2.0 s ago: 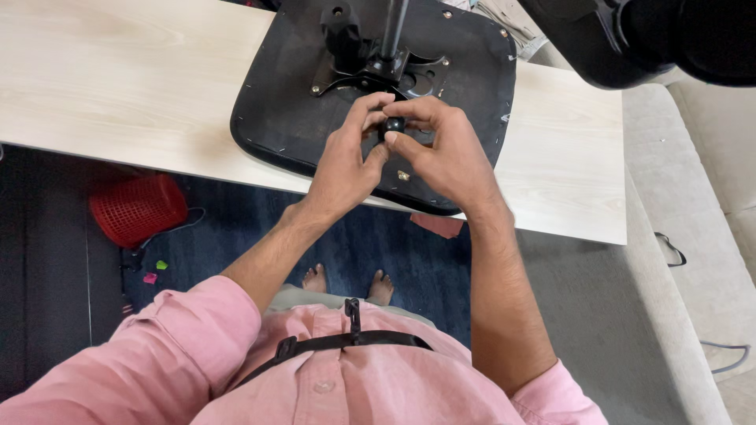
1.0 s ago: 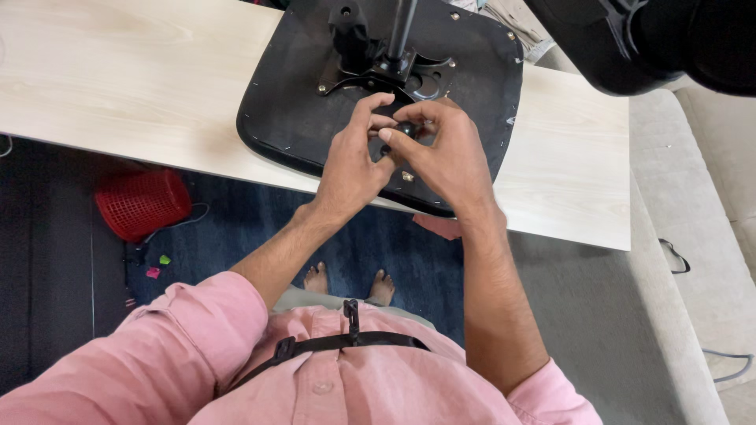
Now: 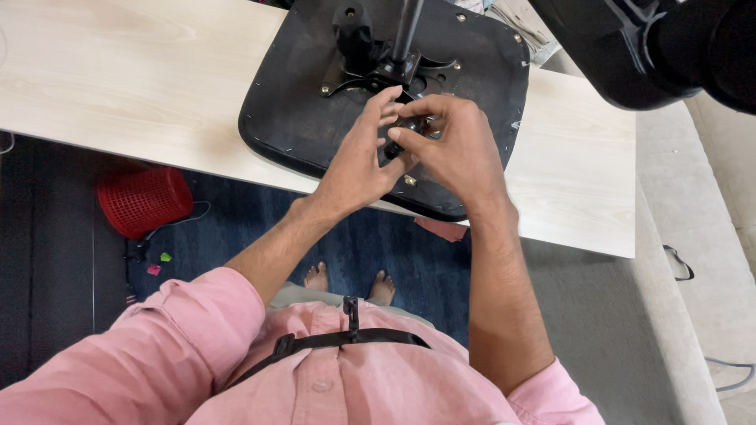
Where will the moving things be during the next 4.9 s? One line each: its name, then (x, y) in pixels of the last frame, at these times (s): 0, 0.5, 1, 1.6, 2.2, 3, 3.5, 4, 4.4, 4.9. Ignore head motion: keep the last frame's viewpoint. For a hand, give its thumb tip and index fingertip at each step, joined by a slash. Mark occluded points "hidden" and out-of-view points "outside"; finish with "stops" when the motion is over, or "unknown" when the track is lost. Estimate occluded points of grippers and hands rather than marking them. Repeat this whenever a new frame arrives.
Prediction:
black screwdriver with a rounded handle: (402, 136) (408, 121) (409, 113) (393, 122) (401, 111) (374, 125) (427, 125) (430, 133) (415, 136) (411, 137)
left hand: (415, 156)/(396, 90) (410, 149)/(403, 111) (414, 144)/(411, 100) (391, 157)/(382, 132) (387, 146)/(379, 117) (374, 139)/(378, 126) (424, 149)/(425, 126) (412, 176)/(406, 144) (394, 183)/(391, 144) (389, 176)/(384, 144)
right hand: (397, 134)/(404, 113) (409, 128)/(414, 97) (407, 123)/(413, 93) (390, 130)/(395, 102) (398, 120)/(407, 93) (362, 138)/(363, 109) (418, 133)/(427, 108) (418, 142)/(426, 119) (405, 144)/(410, 120) (403, 144)/(408, 119)

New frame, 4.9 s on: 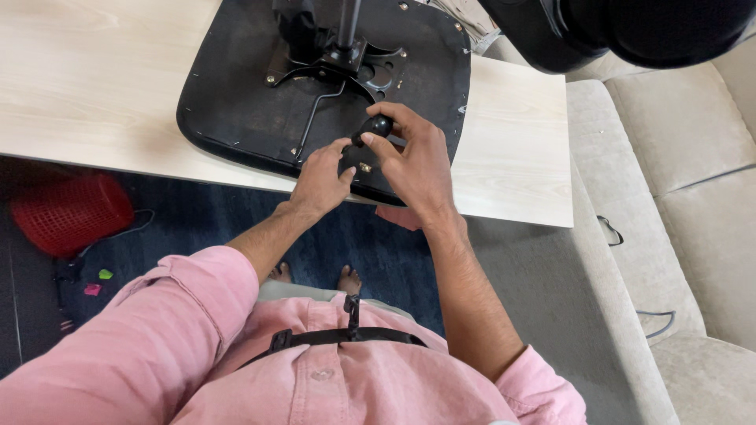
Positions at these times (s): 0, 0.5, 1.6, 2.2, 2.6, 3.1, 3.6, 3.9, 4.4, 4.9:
black screwdriver with a rounded handle: (373, 129) (376, 127) (363, 140) (372, 133) (359, 129) (358, 127) (352, 90) (331, 129) (325, 126) (325, 125)
left hand: (354, 170)/(347, 139) (359, 181)/(353, 146) (336, 179)/(333, 154) (330, 190)/(315, 146) (322, 184)/(315, 141) (326, 169)/(322, 156) (322, 167)/(323, 153) (315, 162)/(323, 146) (325, 167)/(321, 169) (327, 164)/(322, 168)
right hand: (366, 135)/(369, 111) (368, 133)/(370, 109) (355, 147)/(357, 123) (364, 138)/(366, 115) (350, 135)/(354, 112) (351, 129)/(354, 107) (343, 92)/(348, 62) (323, 124)/(327, 94) (308, 129)/(312, 99) (310, 125)/(311, 94)

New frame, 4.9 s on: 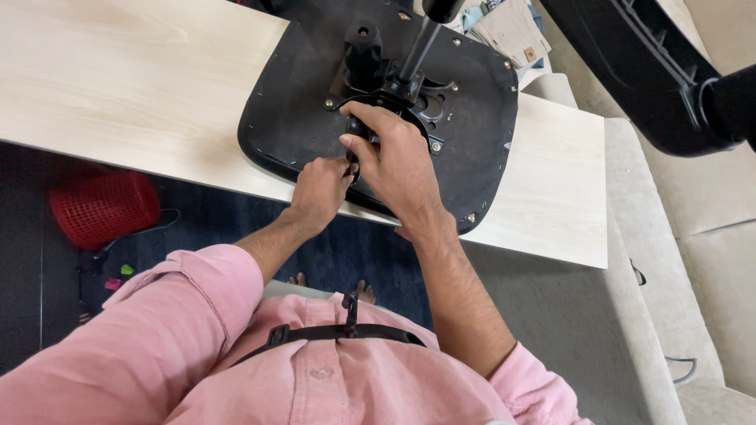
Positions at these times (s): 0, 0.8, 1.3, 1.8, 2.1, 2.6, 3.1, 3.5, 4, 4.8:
left hand: (352, 174)/(347, 178) (348, 175)/(347, 175) (348, 170)/(351, 167) (344, 169)/(343, 174) (342, 166)/(341, 173) (338, 175)/(342, 174) (345, 173)/(347, 168) (343, 173)/(346, 169) (363, 145)/(358, 137) (359, 136)/(362, 122)
right hand: (343, 138)/(346, 108) (346, 131)/(352, 105) (348, 122)/(357, 101) (340, 125)/(344, 99) (335, 138)/(346, 109) (350, 131)/(359, 103) (345, 135)/(352, 106) (353, 130)/(355, 100) (352, 119)/(354, 96) (365, 109)/(361, 87)

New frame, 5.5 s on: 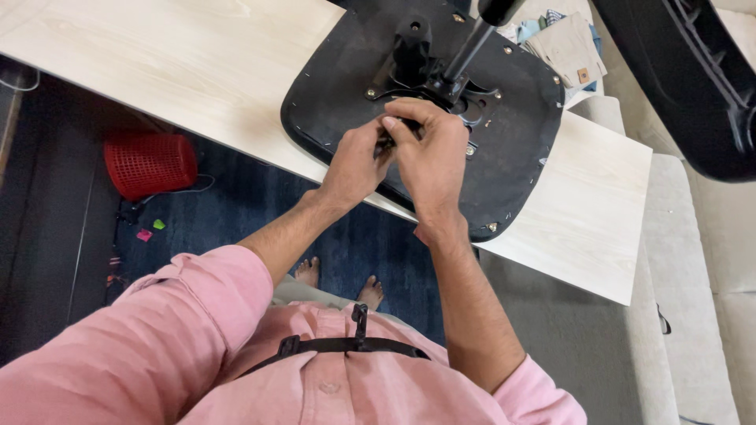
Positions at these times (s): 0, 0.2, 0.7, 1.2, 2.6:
left hand: (400, 144)/(400, 123) (404, 147)/(399, 130) (405, 145)/(397, 129) (401, 148)/(400, 124) (417, 148)/(409, 120)
right hand: (392, 118)/(392, 103) (394, 119)/(390, 92) (392, 115)/(409, 103) (404, 119)/(403, 104) (408, 104)/(414, 102)

